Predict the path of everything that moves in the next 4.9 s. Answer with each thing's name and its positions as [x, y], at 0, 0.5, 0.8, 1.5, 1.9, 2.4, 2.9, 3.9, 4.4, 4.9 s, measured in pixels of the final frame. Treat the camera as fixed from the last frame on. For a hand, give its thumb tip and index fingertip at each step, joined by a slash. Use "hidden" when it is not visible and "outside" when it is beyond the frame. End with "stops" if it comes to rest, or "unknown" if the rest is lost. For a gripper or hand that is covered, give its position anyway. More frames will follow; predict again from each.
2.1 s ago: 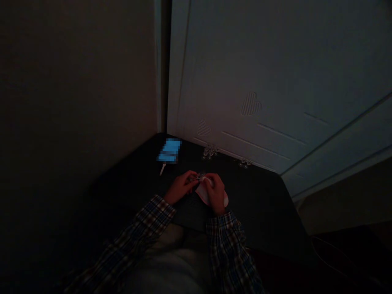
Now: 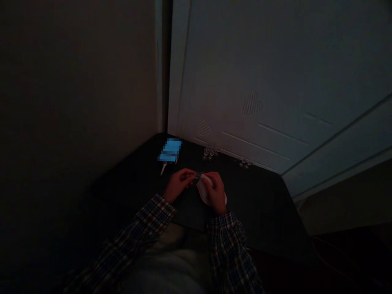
left hand: [195, 177]/[196, 175] [198, 181]/[198, 173] [197, 180]/[198, 175] [197, 177]/[194, 180] [195, 176]/[193, 177] [196, 177]/[195, 177] [198, 180]/[197, 178] [199, 183]/[197, 178] [198, 181]/[195, 188] [199, 183]/[197, 173]

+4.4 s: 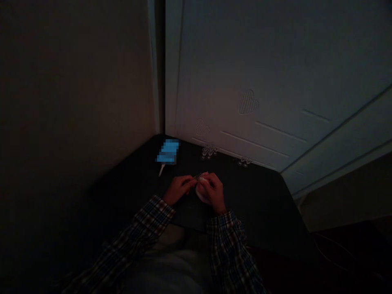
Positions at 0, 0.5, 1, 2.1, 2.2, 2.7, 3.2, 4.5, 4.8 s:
left hand: [197, 181]/[194, 188] [198, 183]/[196, 173] [197, 181]/[197, 180] [195, 178]/[197, 174] [197, 180]/[197, 172] [195, 178]/[197, 181] [197, 183]/[198, 177] [199, 183]/[200, 182] [199, 185]/[198, 181]
right hand: [202, 180]/[200, 180] [206, 178]/[204, 178] [210, 177]/[207, 178] [209, 177]/[206, 179] [209, 177]/[207, 179] [209, 177]/[206, 179] stops

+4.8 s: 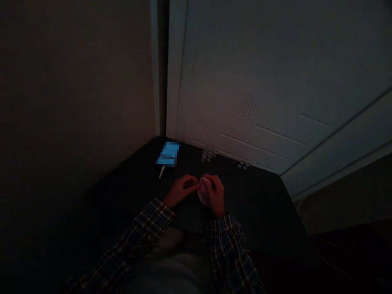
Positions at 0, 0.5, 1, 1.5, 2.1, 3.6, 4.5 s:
left hand: [199, 187]/[199, 184] [196, 183]/[194, 178] [196, 182]/[193, 177] [197, 185]/[197, 183] [198, 185]/[198, 184] [197, 185]/[196, 177] [192, 178]/[191, 173]

